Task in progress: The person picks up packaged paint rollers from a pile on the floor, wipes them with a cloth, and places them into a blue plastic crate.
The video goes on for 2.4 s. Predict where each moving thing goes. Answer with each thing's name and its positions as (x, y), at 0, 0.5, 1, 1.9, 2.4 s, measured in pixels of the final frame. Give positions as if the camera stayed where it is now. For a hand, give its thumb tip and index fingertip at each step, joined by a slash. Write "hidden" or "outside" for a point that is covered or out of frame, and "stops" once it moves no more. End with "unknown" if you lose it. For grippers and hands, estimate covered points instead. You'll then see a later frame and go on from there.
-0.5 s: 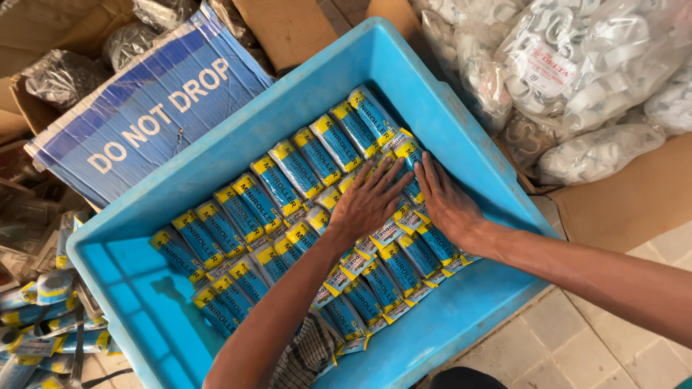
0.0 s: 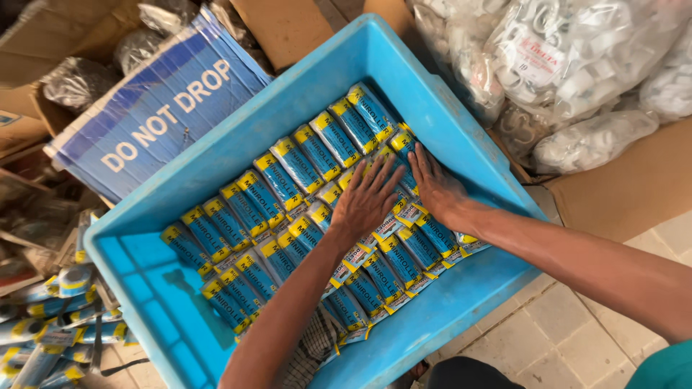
left hand: (399, 198)/(404, 170) (380, 217)/(381, 181) (326, 229)/(316, 196) outside (75, 383)/(46, 377)
right hand: (432, 186)/(411, 154) (414, 198)/(401, 168) (359, 235)/(336, 207) outside (104, 359)/(78, 356)

